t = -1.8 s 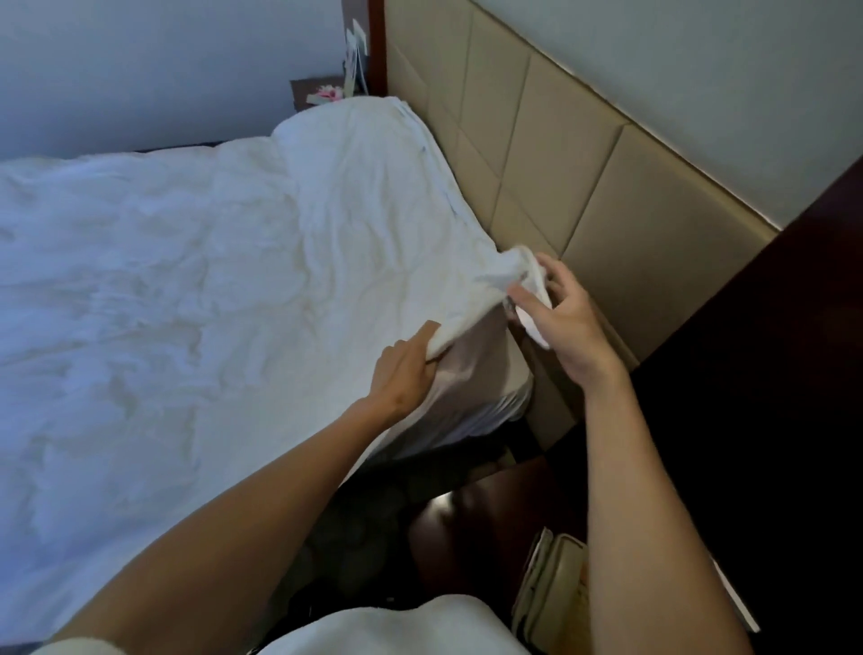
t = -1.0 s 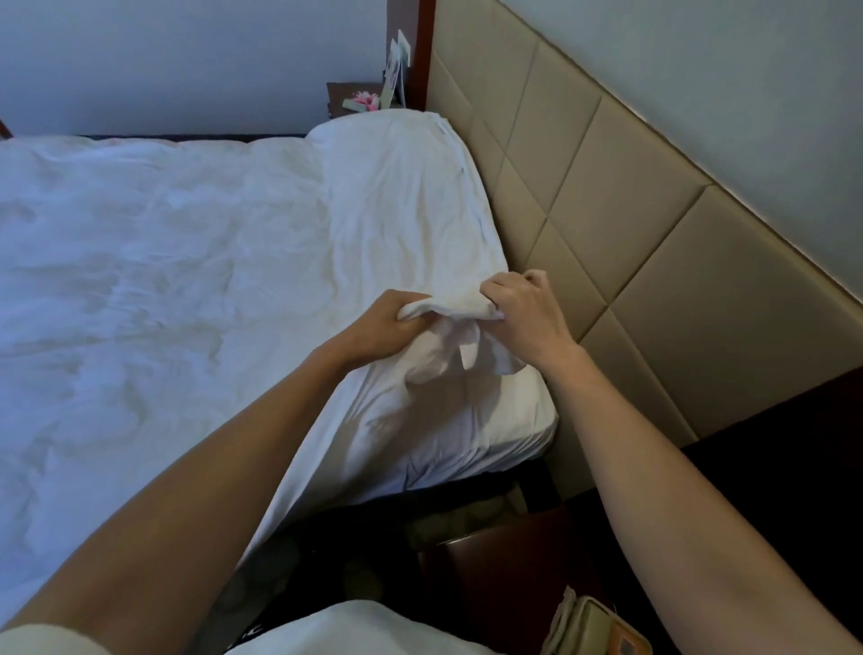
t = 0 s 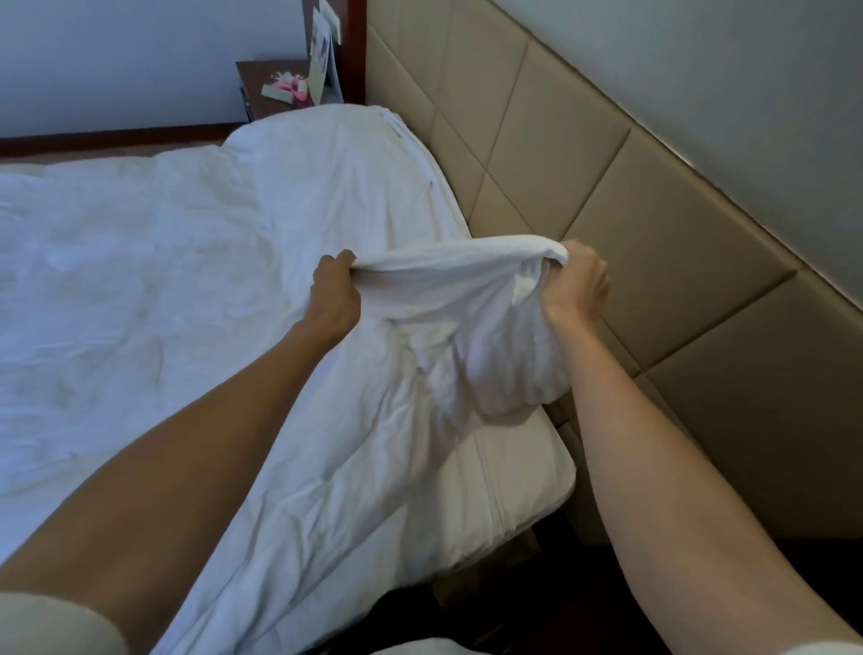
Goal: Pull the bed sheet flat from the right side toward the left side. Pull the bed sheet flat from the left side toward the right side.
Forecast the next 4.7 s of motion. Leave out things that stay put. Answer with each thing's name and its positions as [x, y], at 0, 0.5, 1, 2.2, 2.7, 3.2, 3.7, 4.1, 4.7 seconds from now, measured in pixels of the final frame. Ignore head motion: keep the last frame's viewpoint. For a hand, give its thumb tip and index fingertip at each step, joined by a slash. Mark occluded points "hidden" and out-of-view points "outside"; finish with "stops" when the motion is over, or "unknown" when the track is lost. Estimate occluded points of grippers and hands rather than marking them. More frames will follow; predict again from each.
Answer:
white duvet: [229, 304] [304, 214] [166, 329] [166, 329] [166, 329] outside outside outside outside
left hand: [337, 289]/[350, 279] [361, 197]/[376, 196] [365, 257]/[369, 214] outside outside outside outside outside outside
right hand: [564, 257]/[557, 260] [530, 192]/[522, 183] [511, 237]/[516, 208] outside outside outside outside outside outside

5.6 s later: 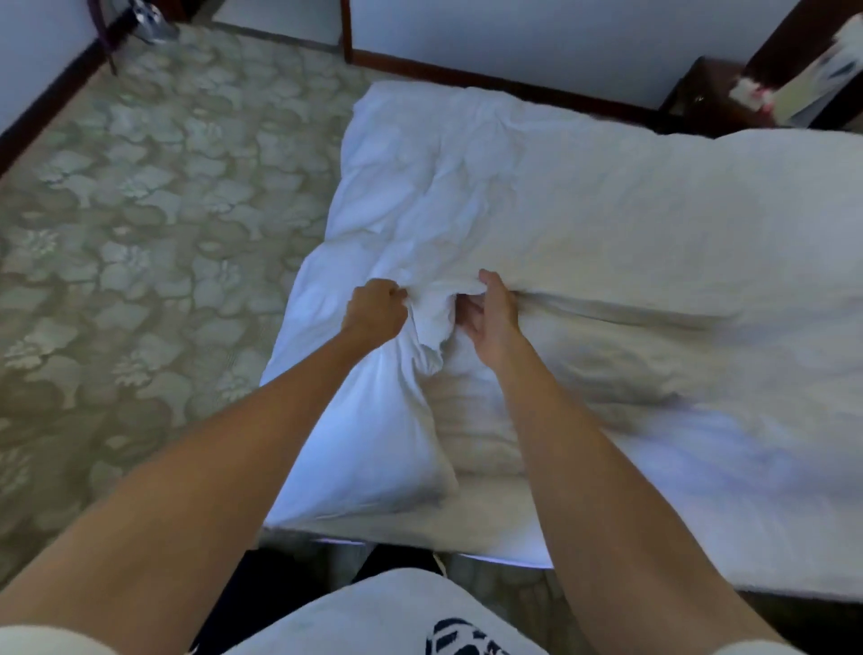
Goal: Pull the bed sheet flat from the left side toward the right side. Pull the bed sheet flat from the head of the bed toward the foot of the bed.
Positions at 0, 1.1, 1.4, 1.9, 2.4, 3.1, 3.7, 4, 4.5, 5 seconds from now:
white duvet: [593, 257] [525, 293] [515, 294] [427, 127] [413, 57] [570, 234] stops
left hand: [396, 294]/[397, 312] [335, 322]/[325, 338] [355, 343]/[347, 350] [320, 232]/[317, 229] [340, 115]/[334, 102] [378, 63]/[380, 67] outside outside outside outside
right hand: [470, 274]/[460, 278] [389, 403]/[424, 399] [370, 411]/[399, 421] [272, 215]/[283, 211] [290, 84]/[301, 85] [343, 46]/[348, 47] [362, 20]/[352, 3] outside outside outside

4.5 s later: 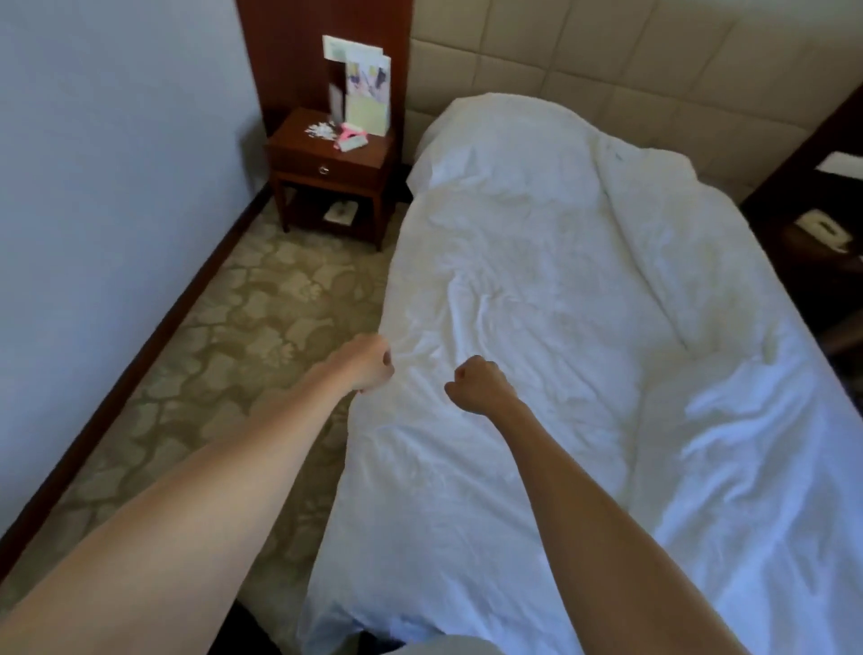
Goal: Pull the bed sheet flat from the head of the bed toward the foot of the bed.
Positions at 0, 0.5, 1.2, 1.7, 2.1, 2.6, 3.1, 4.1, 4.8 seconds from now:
white duvet: [566, 351] [566, 351] [566, 351] [566, 351] [566, 351] [566, 351] [566, 351] [610, 139] [562, 130]
left hand: [390, 361]/[383, 377] [391, 260]/[382, 267] [435, 148]/[432, 157] [478, 120]/[473, 123] [517, 105]/[513, 102] [569, 118]/[567, 120] [593, 164]/[609, 165] [575, 127]/[584, 125] [506, 100]/[514, 96]
right hand: [454, 386]/[469, 384] [443, 300]/[445, 295] [477, 175]/[479, 166] [514, 137]/[512, 127] [533, 117]/[531, 105] [578, 134]/[575, 134] [602, 178]/[613, 185] [582, 157]/[583, 167] [512, 115]/[521, 127]

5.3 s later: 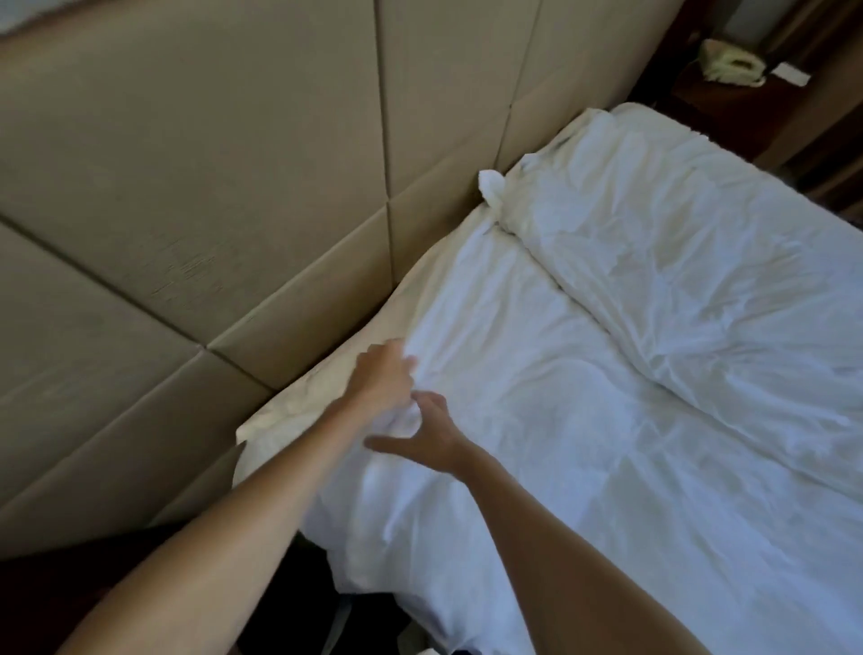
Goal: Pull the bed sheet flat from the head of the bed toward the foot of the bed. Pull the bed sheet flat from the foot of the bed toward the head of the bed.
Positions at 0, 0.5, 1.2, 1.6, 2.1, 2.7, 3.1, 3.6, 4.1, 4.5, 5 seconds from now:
white duvet: [647, 392] [707, 457] outside outside outside outside [822, 368] [758, 265] [720, 247] [812, 497] [812, 497]
left hand: [408, 356]/[400, 356] [406, 535]/[380, 517] outside outside outside outside outside/[848, 9] outside outside [745, 146]/[728, 154] [856, 427]/outside
right hand: [374, 440]/[400, 399] [495, 425]/[491, 421] outside outside outside outside outside outside outside [835, 226]/[823, 236] outside

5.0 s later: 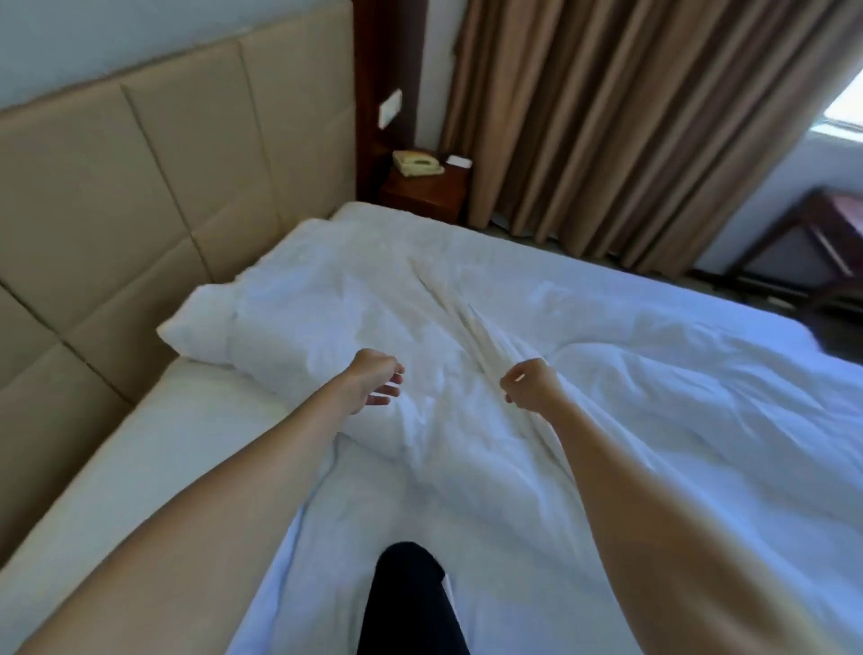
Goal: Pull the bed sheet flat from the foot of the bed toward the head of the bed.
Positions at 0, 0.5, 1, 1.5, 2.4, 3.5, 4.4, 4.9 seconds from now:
white duvet: [519, 419] [519, 419] [519, 419] [519, 419] [519, 419] outside outside outside
left hand: [393, 370]/[402, 374] [553, 530]/[566, 541] outside outside outside outside outside outside
right hand: [506, 385]/[506, 394] [669, 565]/[673, 579] outside outside outside outside outside outside

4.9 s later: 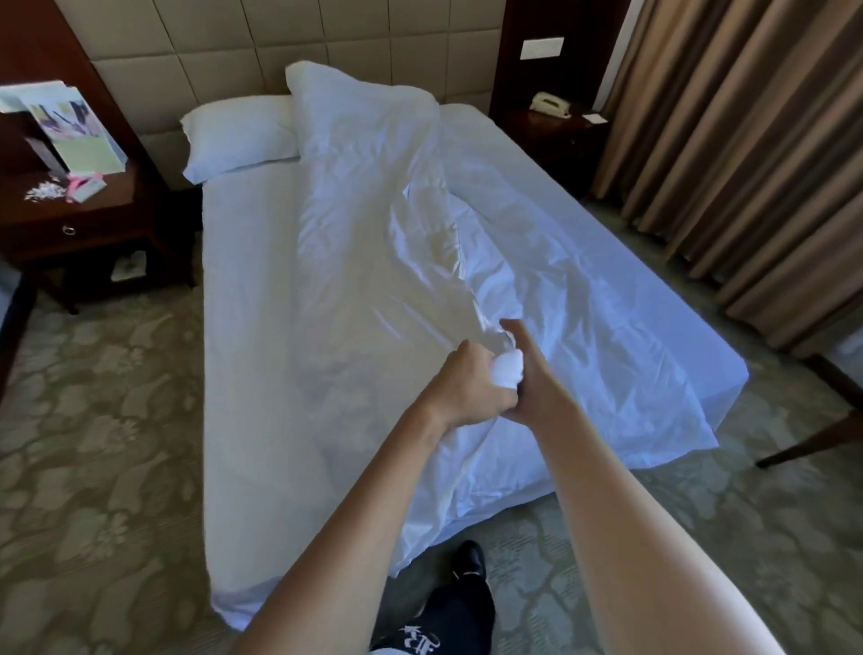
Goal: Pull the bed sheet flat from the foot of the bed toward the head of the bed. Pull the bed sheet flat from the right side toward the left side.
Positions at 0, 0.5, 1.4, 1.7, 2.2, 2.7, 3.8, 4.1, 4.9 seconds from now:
white duvet: [445, 284] [471, 260] [526, 261] [535, 306] [442, 298] stops
left hand: [507, 397]/[489, 394] [641, 323]/[650, 305] outside/[842, 332] outside outside outside [764, 164]/[757, 174] [704, 125]/[700, 135] [634, 86]/[631, 94]
right hand: [497, 331]/[485, 353] [566, 272]/[566, 280] [721, 259]/[698, 263] [776, 305]/[747, 302] [814, 319]/[820, 319] [817, 320]/[826, 315] [796, 129]/[808, 133] [731, 91]/[741, 99] [637, 61]/[645, 67]

